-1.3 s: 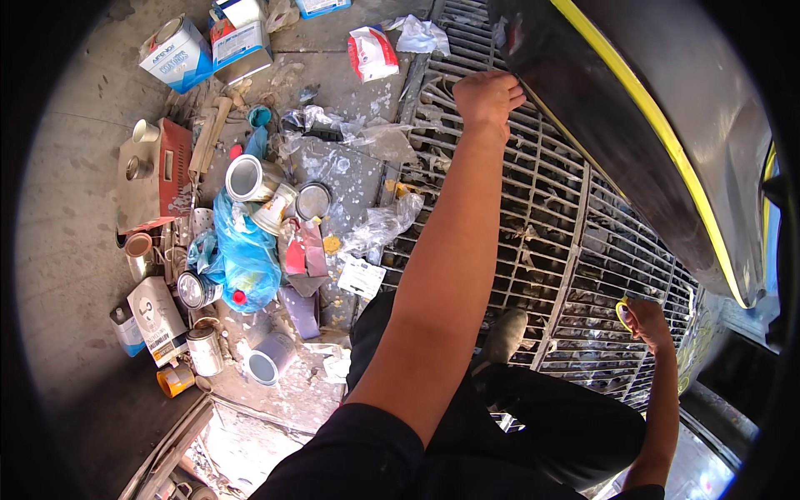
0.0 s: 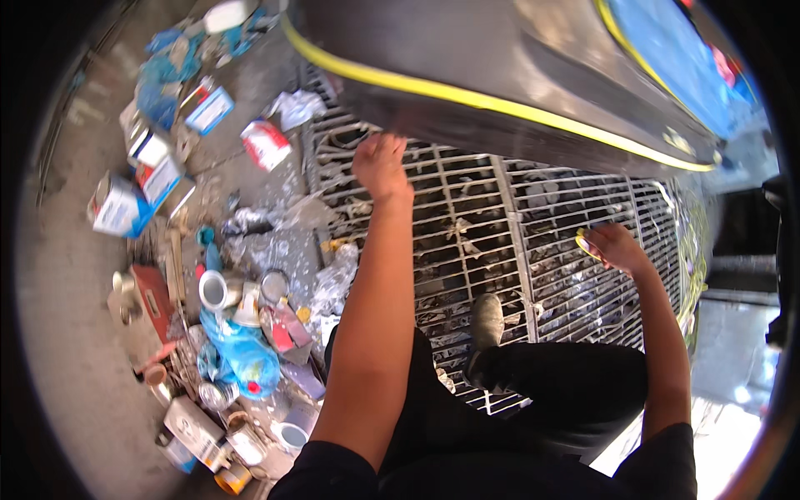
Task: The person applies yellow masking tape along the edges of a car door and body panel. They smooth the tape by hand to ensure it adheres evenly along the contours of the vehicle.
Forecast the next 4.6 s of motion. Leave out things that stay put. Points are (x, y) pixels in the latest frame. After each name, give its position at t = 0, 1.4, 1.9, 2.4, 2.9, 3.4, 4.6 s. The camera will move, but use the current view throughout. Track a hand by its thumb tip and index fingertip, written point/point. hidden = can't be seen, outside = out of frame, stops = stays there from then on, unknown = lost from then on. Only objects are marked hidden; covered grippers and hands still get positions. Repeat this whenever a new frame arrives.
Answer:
roll of yellow masking tape: (588, 246) (601, 216) (607, 217) (598, 247) (612, 236) (613, 177) (610, 171)
left hand: (389, 130)/(383, 135) (574, 118)/(602, 86) (578, 196)/(579, 190) (577, 231)/(574, 228) (577, 219)/(574, 216) (581, 164)/(576, 167) (587, 162)/(577, 165)
right hand: (585, 231)/(591, 252) (602, 228)/(588, 218) (603, 233)/(595, 225) (594, 264)/(589, 256) (611, 249)/(604, 243) (615, 181)/(607, 187) (611, 170)/(607, 181)

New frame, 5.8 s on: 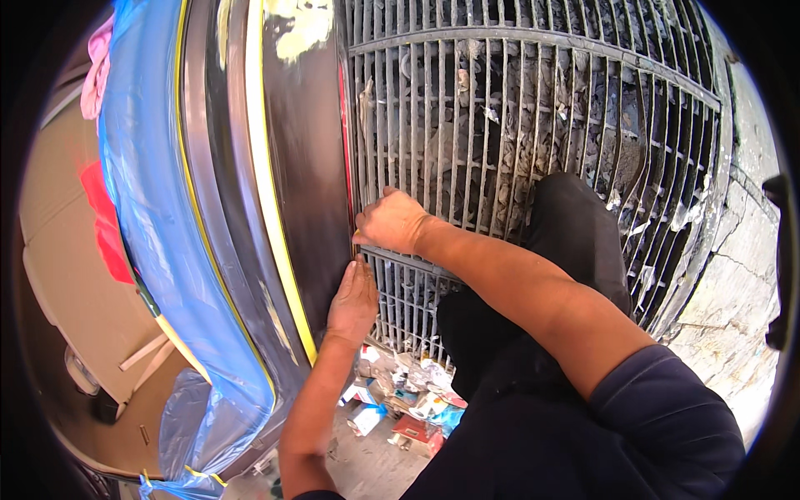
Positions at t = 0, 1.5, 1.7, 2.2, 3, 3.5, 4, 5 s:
roll of yellow masking tape: hidden (351, 86) (352, 87) (375, 61) (348, 47) (384, 59) (648, 212) (577, 210)
left hand: (372, 291)/(366, 265) (364, 272)/(356, 239) (360, 203)/(350, 160) (354, 153)/(342, 119) (356, 125)/(341, 85) (350, 102)/(344, 78) (290, 193)/(220, 161) (293, 178)/(229, 146)
right hand: (359, 242)/(374, 229) (344, 102)/(379, 88) (343, 103)/(375, 87) (368, 78)/(390, 59) (345, 55)/(367, 50) (374, 33)/(388, 47) (650, 201)/(649, 223) (572, 212)/(569, 207)

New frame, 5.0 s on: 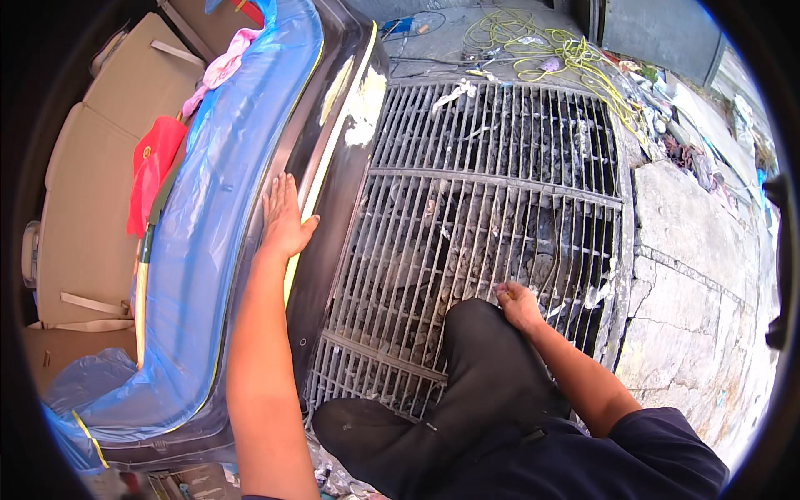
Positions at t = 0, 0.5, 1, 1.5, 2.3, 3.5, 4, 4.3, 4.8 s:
roll of yellow masking tape: (501, 292) (446, 240) (386, 189) (383, 182) stops
left hand: (313, 219)/(286, 175) (289, 192)/(283, 166) (288, 160)/(285, 142) (278, 164)/(279, 147) (273, 162)/(275, 148) unknown
right hand: (497, 293)/(495, 292) (446, 243)/(445, 237) (382, 186)/(382, 178) (367, 176)/(367, 171) (361, 174)/(363, 167) (359, 174)/(358, 166) stops

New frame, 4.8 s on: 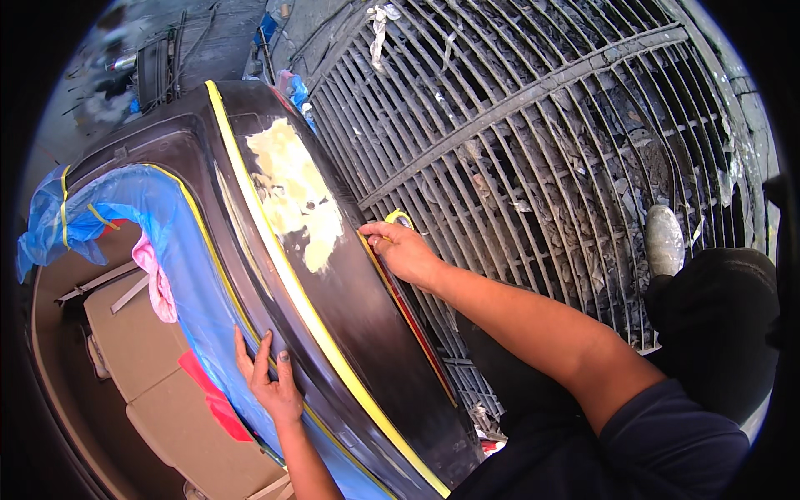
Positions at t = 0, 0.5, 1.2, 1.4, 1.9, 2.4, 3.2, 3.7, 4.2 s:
roll of yellow masking tape: (399, 225) (397, 221) (388, 197) (386, 197) (381, 199) (383, 201) (398, 193) (375, 240) (401, 256)
left hand: (283, 353)/(267, 334) (283, 355)/(268, 334) (283, 356)/(268, 336) (283, 356)/(268, 336) (284, 356)/(268, 336) (283, 355)/(268, 336) (282, 354)/(269, 335) (331, 269)/(319, 243) (354, 231)/(351, 232)
right hand: (372, 239)/(362, 235) (374, 239)/(369, 233) (366, 228)/(371, 224) (366, 229)/(371, 225) (365, 230)/(371, 225) (369, 230)/(374, 227) (381, 220)/(386, 222) (393, 284)/(394, 287) (389, 231)/(384, 230)

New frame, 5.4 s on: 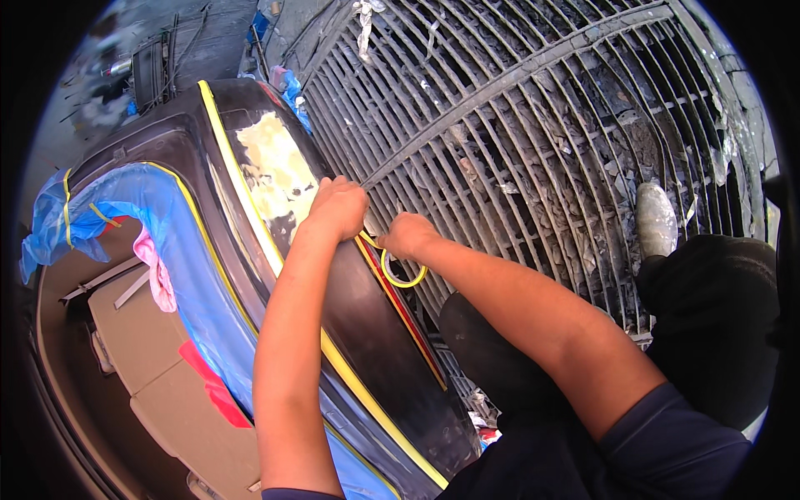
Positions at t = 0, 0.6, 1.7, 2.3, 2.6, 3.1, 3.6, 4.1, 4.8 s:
roll of yellow masking tape: (402, 265) (400, 270) (418, 274) (425, 307) (426, 307) (429, 300) (428, 303) (461, 367) (467, 379)
left hand: (354, 213)/(356, 214) (353, 224)/(350, 226) (368, 247)/(358, 251) (364, 249)/(356, 251) (369, 256)/(361, 256) (385, 281)/(379, 272) (389, 283)/(386, 275) (392, 296)/(385, 293) (393, 309)/(386, 295)
right hand: (378, 241)/(395, 241) (376, 248)/(390, 242) (399, 247)/(411, 265) (410, 287)/(414, 303) (410, 288)/(415, 303) (408, 283)/(416, 299) (405, 288)/(416, 302) (446, 338)/(464, 362) (440, 355)/(471, 376)

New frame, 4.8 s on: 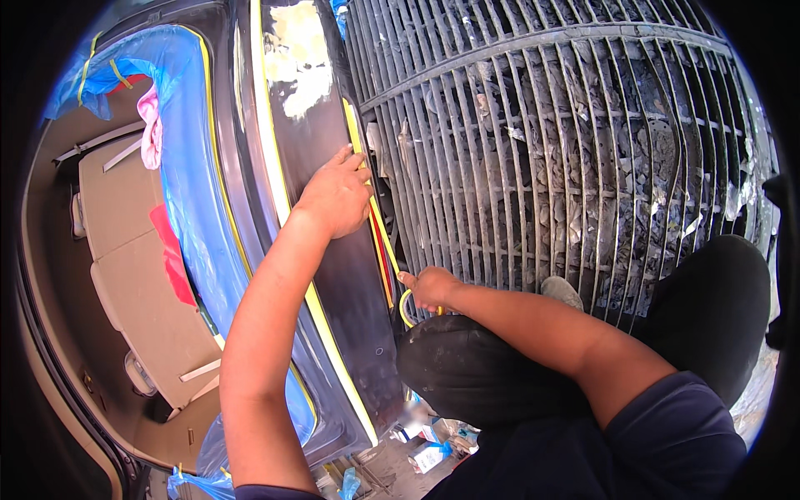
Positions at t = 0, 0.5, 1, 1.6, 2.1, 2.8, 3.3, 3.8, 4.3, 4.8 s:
roll of yellow masking tape: (418, 307) (413, 313) (414, 314) (423, 315) (416, 316) (428, 313) (417, 323) (415, 324) (455, 304) (499, 222)
left hand: (364, 206)/(362, 191) (371, 218)/(364, 210) (374, 224)/(367, 213) (376, 225)/(368, 214) (373, 233)/(370, 218) (388, 304)/(386, 294) (390, 307)/(386, 301) (393, 312)/(389, 305) (394, 307)/(388, 291) (387, 301)/(364, 283)
right hand: (397, 273)/(422, 306) (388, 275)/(413, 310) (391, 273)/(415, 309) (397, 273)/(423, 311) (387, 273)/(414, 312) (407, 292)/(426, 315) (394, 302)/(420, 323) (398, 304)/(410, 317) (436, 292)/(449, 303) (485, 197)/(494, 223)

